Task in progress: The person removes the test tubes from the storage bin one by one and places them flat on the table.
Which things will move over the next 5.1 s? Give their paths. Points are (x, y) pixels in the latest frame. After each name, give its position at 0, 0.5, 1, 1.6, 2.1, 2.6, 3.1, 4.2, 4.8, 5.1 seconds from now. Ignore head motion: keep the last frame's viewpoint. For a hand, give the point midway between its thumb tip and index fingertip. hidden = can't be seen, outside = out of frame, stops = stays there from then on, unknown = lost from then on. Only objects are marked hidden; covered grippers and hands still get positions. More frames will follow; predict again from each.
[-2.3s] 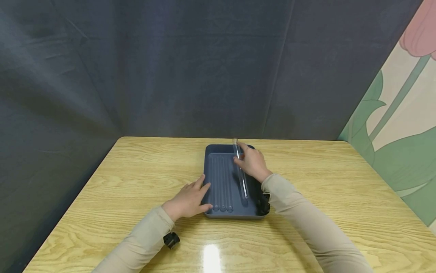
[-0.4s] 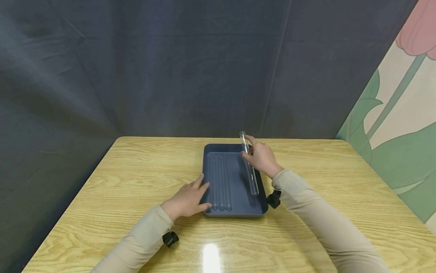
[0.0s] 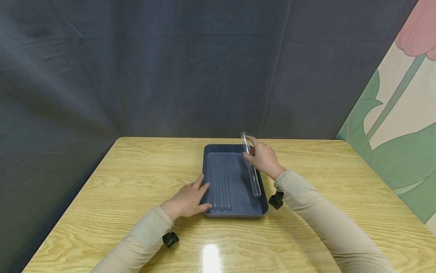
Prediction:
clear glass test tube: (251, 165) (253, 165) (257, 165) (262, 167) (265, 168) (267, 170) (268, 173) (269, 179) (269, 182) (269, 183)
right hand: (250, 144) (252, 145) (257, 145) (263, 146) (264, 148) (267, 150) (269, 153) (270, 159) (269, 163) (269, 165)

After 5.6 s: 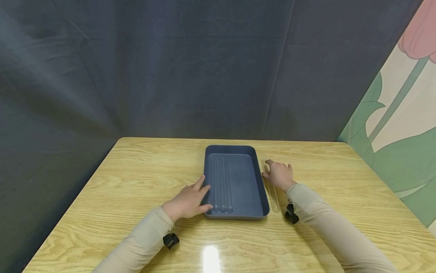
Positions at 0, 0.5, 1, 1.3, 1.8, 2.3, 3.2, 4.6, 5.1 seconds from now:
right hand: (270, 168) (269, 168) (272, 161) (269, 154) (258, 149) (246, 148) (236, 155) (231, 166) (232, 172)

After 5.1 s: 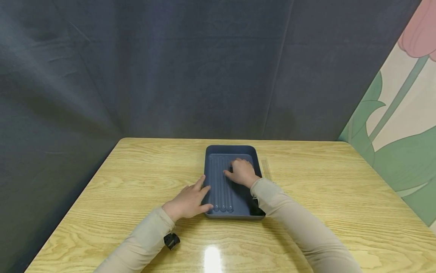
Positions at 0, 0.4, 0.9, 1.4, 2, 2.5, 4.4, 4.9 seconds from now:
clear glass test tube: (229, 184) (229, 184) (231, 184) (231, 184) (232, 183) (233, 179) (234, 167) (236, 162)
right hand: (232, 172) (233, 176) (235, 175) (236, 175) (237, 173) (238, 172) (239, 158) (241, 154)

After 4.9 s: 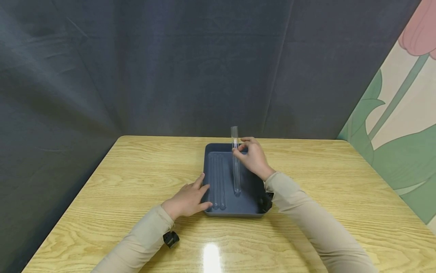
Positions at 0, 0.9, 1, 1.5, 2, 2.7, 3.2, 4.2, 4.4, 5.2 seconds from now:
clear glass test tube: (236, 160) (242, 154) (243, 153) (247, 151) (251, 148) (259, 147) (264, 148) (273, 151) (275, 153) (282, 158)
right hand: (241, 152) (247, 147) (247, 147) (252, 145) (257, 143) (265, 141) (271, 142) (280, 145) (282, 146) (288, 152)

